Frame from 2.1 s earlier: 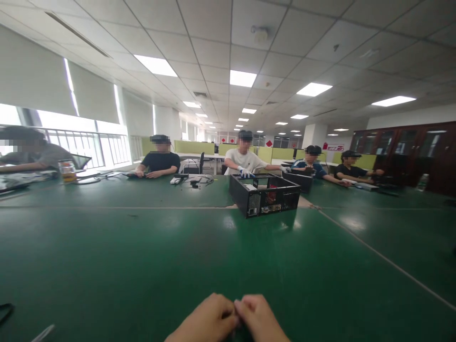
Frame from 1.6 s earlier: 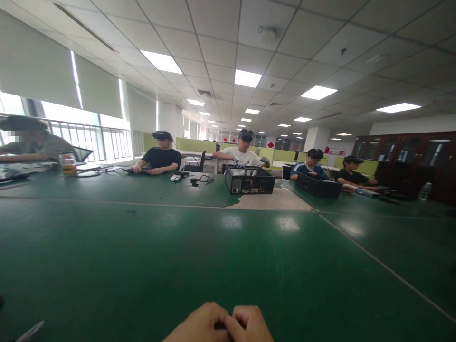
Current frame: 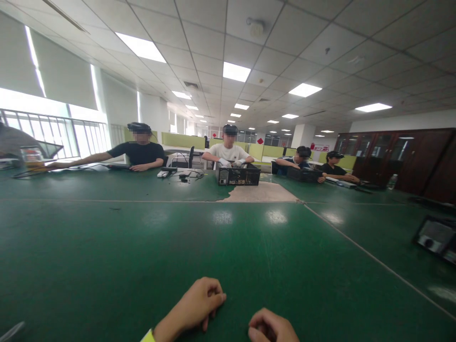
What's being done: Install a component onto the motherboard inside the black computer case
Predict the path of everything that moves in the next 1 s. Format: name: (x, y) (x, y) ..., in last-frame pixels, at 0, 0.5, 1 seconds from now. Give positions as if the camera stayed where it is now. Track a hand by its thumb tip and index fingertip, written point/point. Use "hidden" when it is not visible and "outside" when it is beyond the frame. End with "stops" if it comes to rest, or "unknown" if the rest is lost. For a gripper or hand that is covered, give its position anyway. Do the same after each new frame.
black computer case with perforated panel: (437, 239) (378, 249) (335, 257)
left hand: (227, 296)/(221, 304) (224, 274)/(222, 271) (161, 233)/(160, 224)

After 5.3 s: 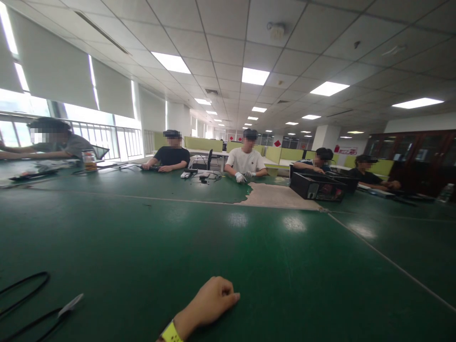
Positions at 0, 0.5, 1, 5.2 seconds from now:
left hand: (241, 295)/(228, 307) (241, 293)/(228, 307) (277, 258)/(276, 231) (309, 320)/(305, 312)

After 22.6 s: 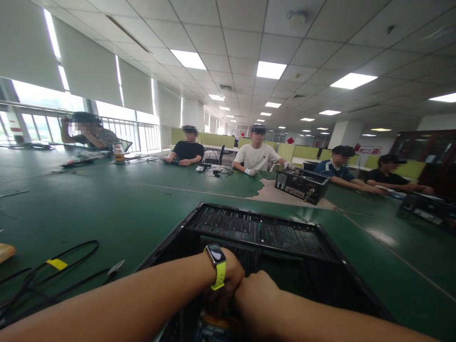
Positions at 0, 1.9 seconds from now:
left hand: (218, 321)/(218, 313) (222, 319)/(225, 302)
right hand: (251, 336)/(241, 314) (262, 322)/(253, 299)

